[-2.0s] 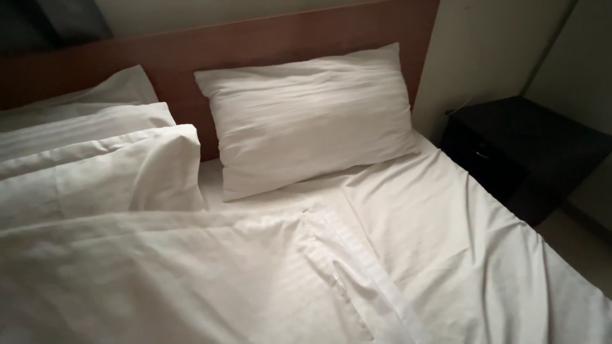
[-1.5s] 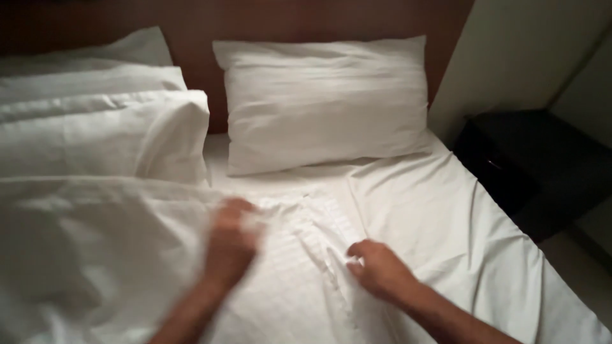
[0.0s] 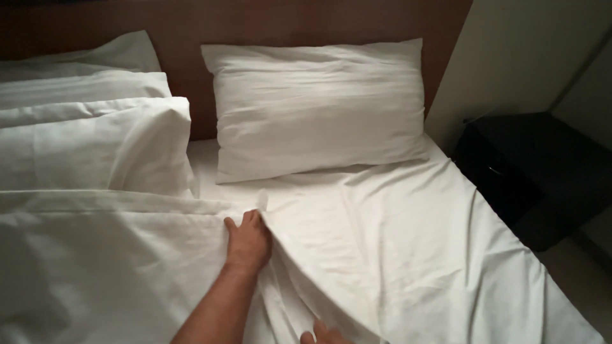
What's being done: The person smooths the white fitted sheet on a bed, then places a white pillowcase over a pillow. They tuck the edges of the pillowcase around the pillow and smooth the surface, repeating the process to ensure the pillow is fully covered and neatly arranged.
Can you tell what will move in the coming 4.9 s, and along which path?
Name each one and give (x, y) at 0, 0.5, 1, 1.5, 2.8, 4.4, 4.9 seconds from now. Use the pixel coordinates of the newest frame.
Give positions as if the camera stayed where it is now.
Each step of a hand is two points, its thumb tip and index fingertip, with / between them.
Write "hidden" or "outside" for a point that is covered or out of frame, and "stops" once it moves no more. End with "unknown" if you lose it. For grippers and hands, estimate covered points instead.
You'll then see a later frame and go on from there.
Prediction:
white striped pillow: (318, 108) (318, 108) (318, 108) (318, 108) (313, 107) (442, 247) (410, 246)
white pillowcase: (143, 277) (151, 273) (149, 261) (130, 259) (130, 259) (130, 259) (95, 276)
left hand: (263, 237)/(262, 228) (319, 261)/(322, 222) (316, 273)/(311, 260) (316, 238)/(305, 222) (315, 231)/(303, 215) unknown

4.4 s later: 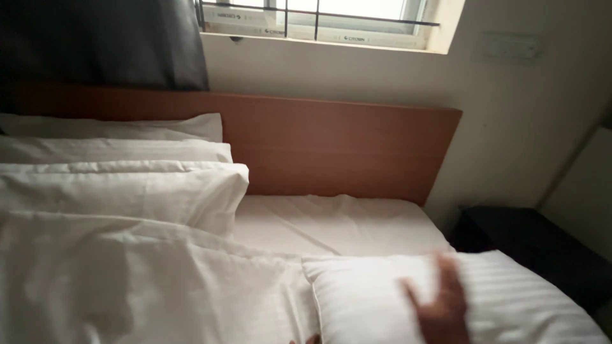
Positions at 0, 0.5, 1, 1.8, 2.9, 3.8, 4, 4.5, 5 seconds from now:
white striped pillow: (454, 306) (426, 300) (412, 282) (408, 270) (416, 277) (406, 275) (412, 282) stops
white pillowcase: (153, 291) (141, 305) (159, 296) (167, 292) (169, 289) (168, 289) stops
right hand: (404, 289)/(433, 259) (323, 331)/(340, 291) (330, 303)/(340, 283) (353, 272)/(340, 258) (331, 284)/(327, 275) (318, 270)/(316, 265) (314, 271)/(319, 264) (324, 303)/(325, 284) (326, 299)/(327, 287)

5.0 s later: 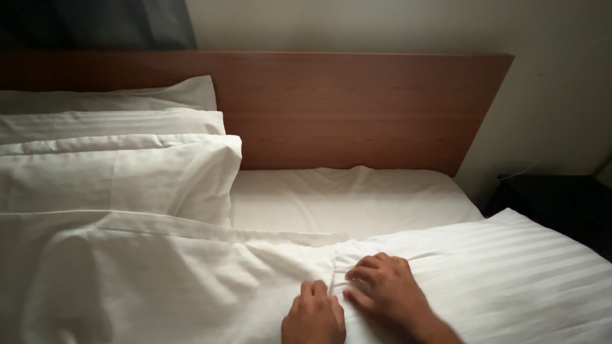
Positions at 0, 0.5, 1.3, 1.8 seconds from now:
white striped pillow: (464, 289) (466, 289) (473, 297) (473, 299)
left hand: (336, 303)/(323, 291) (334, 306)/(328, 300) outside/(325, 326) outside/(322, 325)
right hand: (348, 295)/(349, 280) (355, 295)/(362, 292) outside/(366, 335) (368, 316)/(364, 302)

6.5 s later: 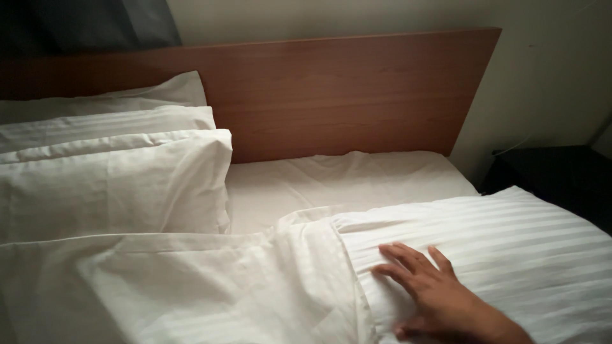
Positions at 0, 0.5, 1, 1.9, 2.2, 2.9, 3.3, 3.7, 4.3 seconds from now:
white striped pillow: (473, 270) (473, 270) (477, 269) (474, 267) (476, 268) (450, 282) (449, 284) (454, 283) (457, 284)
white pillowcase: hidden hidden hidden hidden hidden (177, 301) (175, 301) (186, 319) (189, 322)
right hand: (401, 340)/(376, 276) (381, 318)/(364, 270) (378, 301)/(379, 290) (387, 261)/(385, 229) (361, 244)/(369, 219) (326, 241)/(332, 243) (336, 285)/(334, 247) (353, 291)/(358, 255) (351, 288)/(359, 254)

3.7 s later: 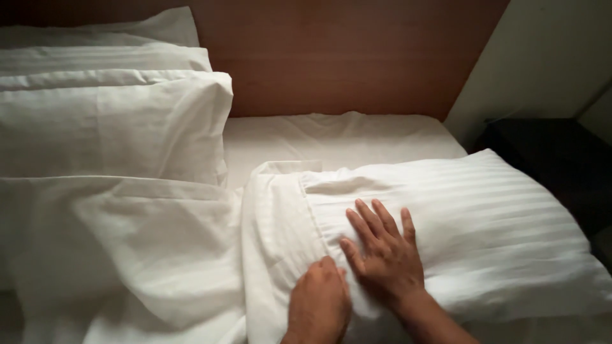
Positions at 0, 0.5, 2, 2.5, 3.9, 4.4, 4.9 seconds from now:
white striped pillow: (442, 237) (443, 239) (444, 237) (443, 236) (440, 235) (448, 232) (452, 231)
left hand: (345, 270)/(334, 273) (373, 296)/(361, 298) (336, 245)/(326, 259) (326, 240)/(316, 250) (340, 245)/(333, 246) (320, 206)/(313, 211) (310, 176)/(303, 180)
right hand: (344, 243)/(351, 210) (342, 240)/(351, 209) (351, 243)/(352, 241) (345, 250)/(350, 252) (361, 226)/(357, 221) (338, 247)/(335, 210) (336, 252)/(332, 216)

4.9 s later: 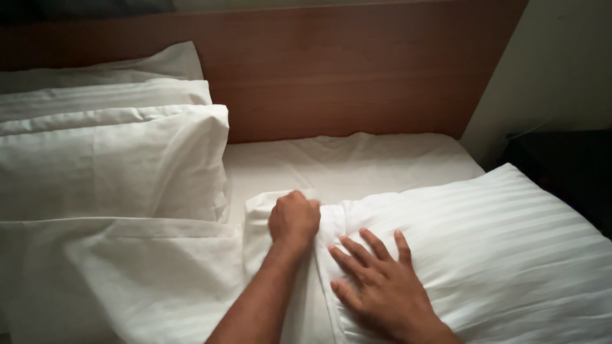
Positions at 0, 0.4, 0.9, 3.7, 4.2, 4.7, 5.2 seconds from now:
white striped pillow: (464, 263) (469, 256) (468, 252) (472, 270) (466, 269) (464, 265) (459, 275)
white pillowcase: (172, 289) (171, 282) (185, 276) hidden hidden (190, 286) (189, 308)
left hand: (312, 202)/(304, 206) (310, 199)/(309, 199) (331, 192)/(330, 190) unknown
right hand: (337, 284)/(333, 245) (338, 282)/(336, 244) (339, 286)/(337, 250) (364, 288)/(354, 244) (356, 283)/(350, 240) (356, 276)/(350, 235) (365, 277)/(349, 239)

